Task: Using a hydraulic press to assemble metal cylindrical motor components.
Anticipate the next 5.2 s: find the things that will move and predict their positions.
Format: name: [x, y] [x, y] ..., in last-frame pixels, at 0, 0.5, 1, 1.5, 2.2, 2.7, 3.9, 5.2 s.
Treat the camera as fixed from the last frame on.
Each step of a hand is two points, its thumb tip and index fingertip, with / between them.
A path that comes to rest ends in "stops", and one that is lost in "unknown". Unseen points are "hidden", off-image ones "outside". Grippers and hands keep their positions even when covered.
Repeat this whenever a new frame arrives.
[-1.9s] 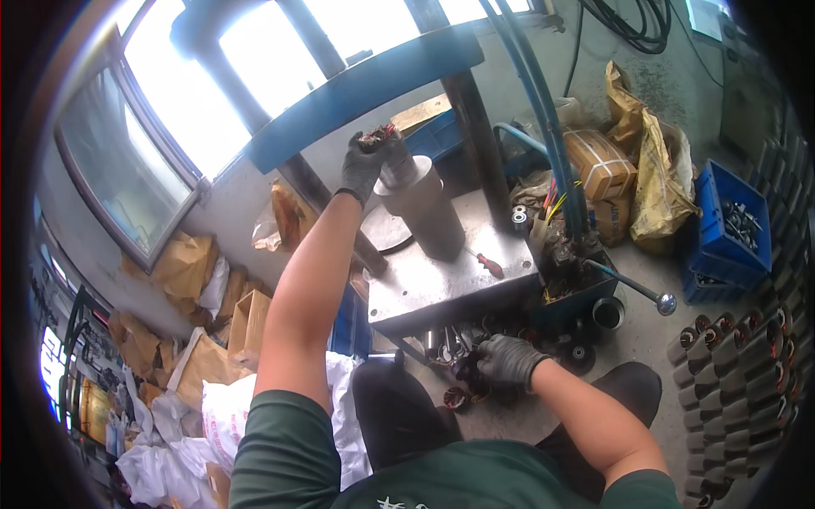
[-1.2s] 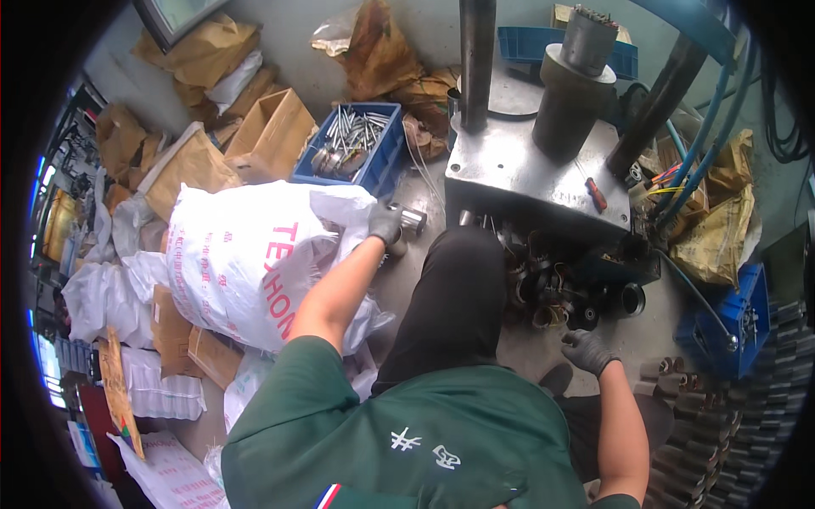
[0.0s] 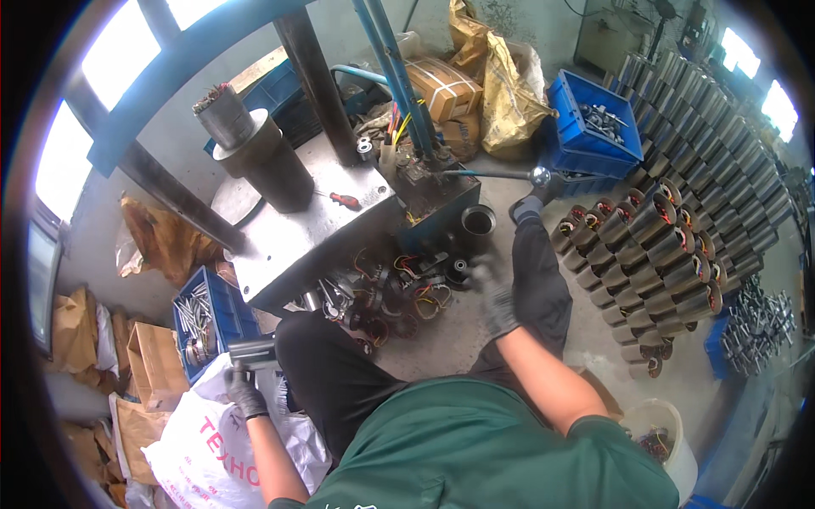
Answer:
shiny steel motor sleeve: [253, 351] [210, 276] [180, 182] [179, 121] [192, 91] [182, 82] [202, 78] [206, 81]
press lever with ball knob: [499, 174] [473, 167] [455, 124] [457, 125] [460, 124] [460, 127] [480, 176] [484, 198]
left hand: [235, 362]/[236, 365] [182, 296]/[199, 262] [165, 192]/[188, 162] [225, 123]/[188, 106] [225, 100]/[181, 91] [209, 86]/[172, 84] [233, 90]/[201, 96] [225, 96]/[208, 100]
right hand: [476, 269]/[474, 260] [497, 146]/[480, 129] [423, 43]/[441, 29] [422, 52]/[450, 51] [447, 57]/[452, 51] [444, 61]/[454, 57] [523, 202]/[506, 190] [514, 249]/[528, 245]

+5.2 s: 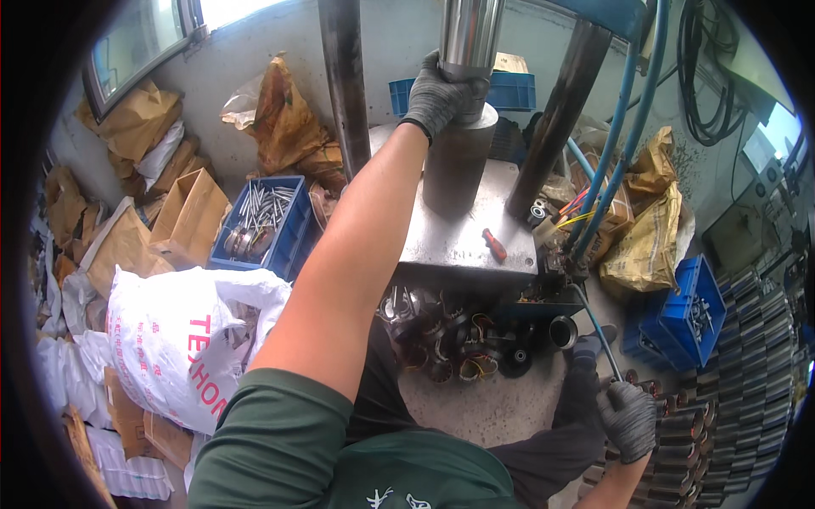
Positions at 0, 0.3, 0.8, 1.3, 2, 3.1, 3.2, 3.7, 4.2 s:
shiny steel motor sleeve: [470, 36] [471, 39] [470, 43] [471, 44] [472, 49] [469, 62] [468, 63] [466, 70] [467, 74]
press lever with ball knob: [600, 333] [600, 334] [599, 331] [626, 272] [600, 339] [601, 338] [600, 338] [605, 328] [607, 332]
left hand: [483, 68]/[452, 52] [488, 85]/[449, 55] [484, 70]/[462, 58] [477, 71]/[457, 51] [490, 72]/[484, 64] [486, 85]/[452, 62] [486, 87]/[452, 66] [479, 89]/[452, 77] [479, 95]/[451, 81]
right hand: [601, 396]/[612, 400] [602, 397]/[613, 400] [608, 392]/[615, 389] [681, 220]/[682, 212] [594, 399]/[605, 401] [599, 395]/[610, 398] [599, 396]/[610, 399] [619, 385]/[618, 369] [614, 393]/[612, 381]

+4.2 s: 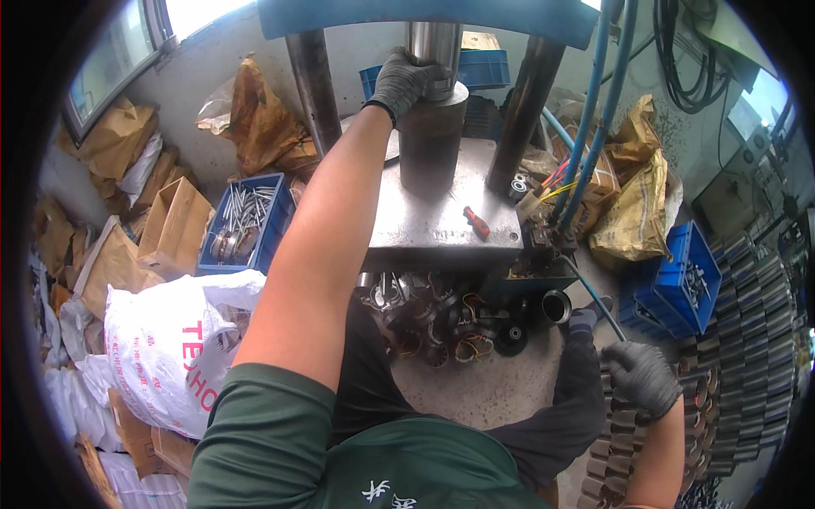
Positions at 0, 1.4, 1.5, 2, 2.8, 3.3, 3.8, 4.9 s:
shiny steel motor sleeve: [434, 53] [432, 57] [433, 57] [432, 57] [434, 52] [440, 58] [398, 184] [374, 163]
press lever with ball knob: [599, 303] [600, 304] [600, 299] [600, 303] [626, 228] [624, 235] [551, 265] hidden
left hand: [448, 73]/[419, 63] [447, 75]/[420, 65] [447, 74]/[420, 65] [448, 75]/[421, 65] [458, 65]/[420, 36] [454, 89]/[430, 59] [410, 183]/[399, 176] [381, 161]/[380, 162]
right hand: [612, 364]/[608, 352] [617, 369]/[610, 356] [619, 363]/[613, 348] [619, 364]/[611, 353] [660, 158]/[671, 143] [654, 169]/[676, 163] [543, 319]/[538, 284] [424, 96]/[457, 65]

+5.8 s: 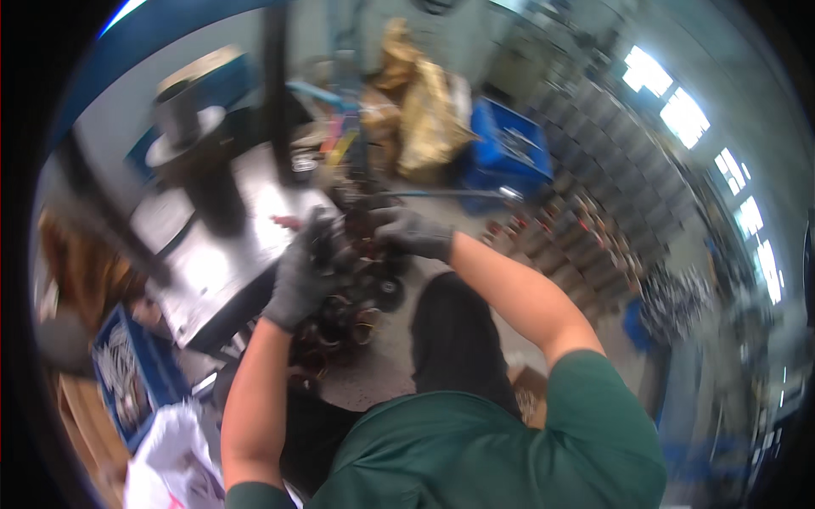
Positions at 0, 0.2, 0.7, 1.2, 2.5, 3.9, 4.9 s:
shiny steel motor sleeve: [344, 237] [409, 259] [526, 325] [582, 365] hidden hidden hidden
wound stator with wires: hidden [417, 252] [532, 318] [589, 359] hidden hidden hidden
left hand: [348, 274]/[319, 209] [341, 283]/[341, 234] [320, 346]/[325, 324] [319, 360]/[329, 345] [324, 324]/[324, 302] [266, 244]/[257, 226] [328, 247]/[325, 231]
right hand: [378, 238]/[356, 228] [433, 249]/[425, 247] [530, 323]/[525, 328] [591, 361]/[581, 368] [568, 347]/[568, 344] [311, 311]/[292, 299] [364, 219]/[348, 218]

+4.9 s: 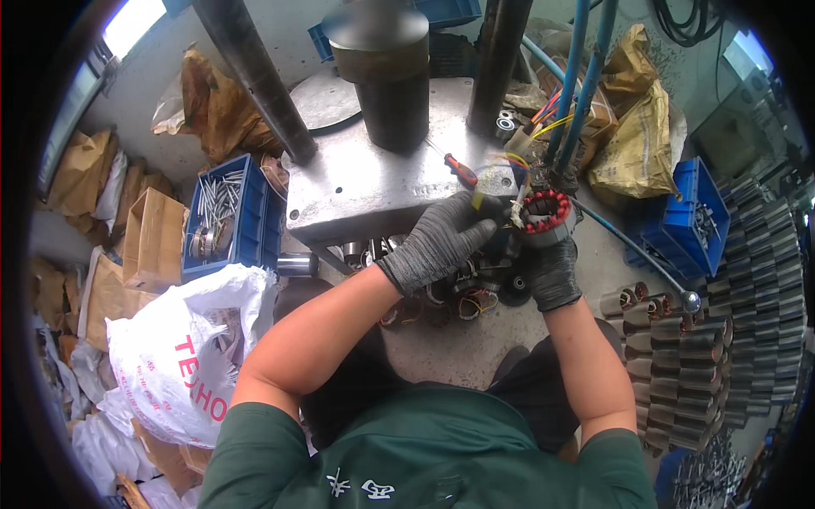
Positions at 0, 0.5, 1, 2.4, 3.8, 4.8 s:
wound stator with wires: [545, 216] [516, 226] [505, 241] [496, 229] [495, 205] outside
left hand: [491, 225]/[497, 206] [487, 209]/[490, 201] [487, 236]/[506, 211] [487, 228]/[485, 200] [508, 240]/[476, 168] outside
right hand: [543, 218]/[527, 207] [492, 248]/[480, 226] [538, 203]/[497, 200] [486, 256]/[506, 201] [538, 226]/[524, 183] [457, 288]/[446, 267]

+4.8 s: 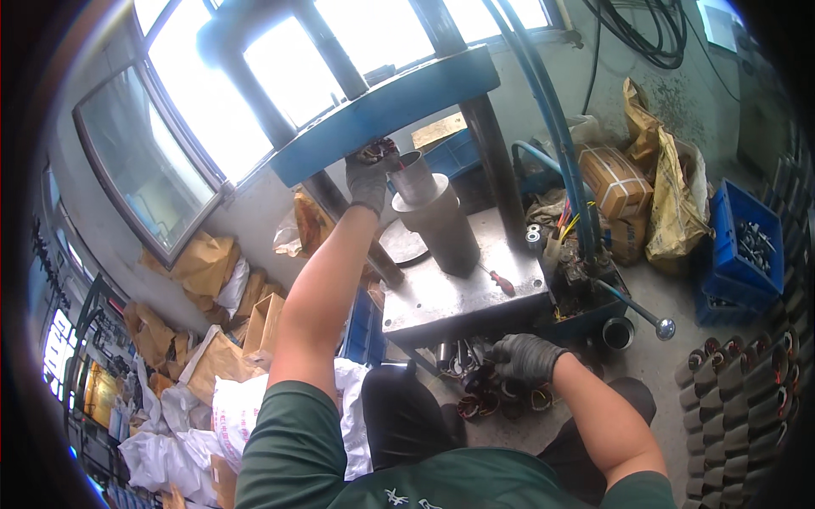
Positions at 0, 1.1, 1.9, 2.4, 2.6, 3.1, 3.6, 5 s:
press lever with ball knob: [632, 304] [632, 304] [632, 304] [661, 288] [665, 287] [669, 289] [654, 290] [608, 258]
wound stator with wires: [376, 153] [404, 160] stops
shiny steel motor sleeve: [395, 368] [395, 368] [395, 368] [393, 365] [401, 368] [399, 362] [361, 330] [347, 205]
left hand: [396, 152]/[375, 142] [412, 162]/[392, 148] [402, 396]/[403, 395] [411, 369]/[404, 370] [400, 364]/[401, 367] [411, 372]/[402, 371] [383, 339]/[370, 339] [368, 209]/[373, 194]
right hand: [501, 369]/[495, 356] [500, 364]/[514, 348] [594, 315]/[589, 298] [690, 321]/[699, 291] [696, 311]/[708, 288] [700, 309]/[714, 294] [681, 308]/[701, 293] [623, 206]/[663, 168]

